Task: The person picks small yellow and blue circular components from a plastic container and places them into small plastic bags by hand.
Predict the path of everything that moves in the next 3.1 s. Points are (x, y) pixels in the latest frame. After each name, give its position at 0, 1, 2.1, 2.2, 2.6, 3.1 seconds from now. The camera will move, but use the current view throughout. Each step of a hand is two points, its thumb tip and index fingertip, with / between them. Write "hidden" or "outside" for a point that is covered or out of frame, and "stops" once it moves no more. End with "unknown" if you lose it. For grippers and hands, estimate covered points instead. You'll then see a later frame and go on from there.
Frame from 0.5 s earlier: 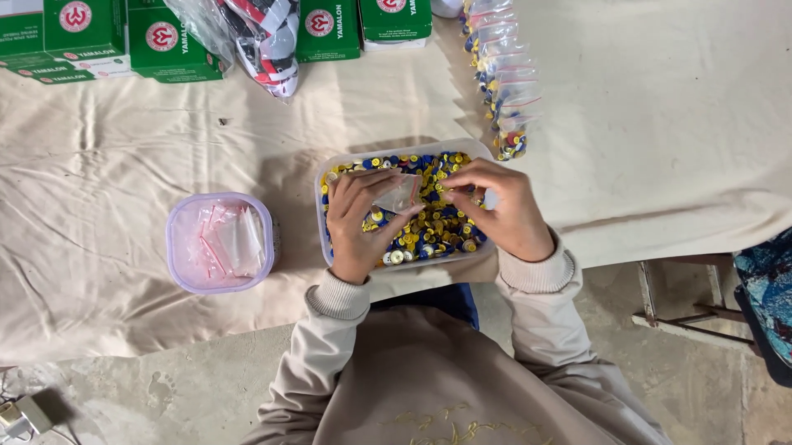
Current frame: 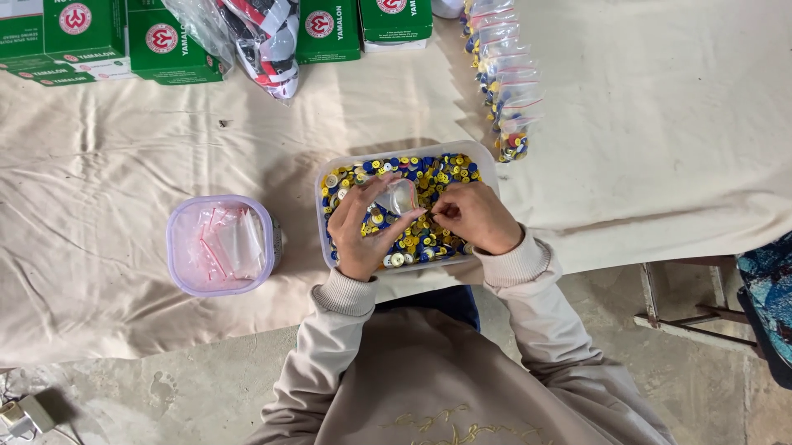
small blue and yellow round component: hidden hidden hidden hidden (437, 185) (420, 194)
left hand: (416, 209)/(385, 176) (426, 216)/(404, 180) (425, 217)/(397, 177) (427, 216)/(399, 177) (424, 216)/(393, 171) (427, 217)/(402, 175)
right hand: (435, 212)/(436, 212) (415, 206)/(417, 194) (437, 208)/(436, 193) (435, 205)/(434, 195) (437, 192)/(434, 178) (415, 200)/(414, 180)

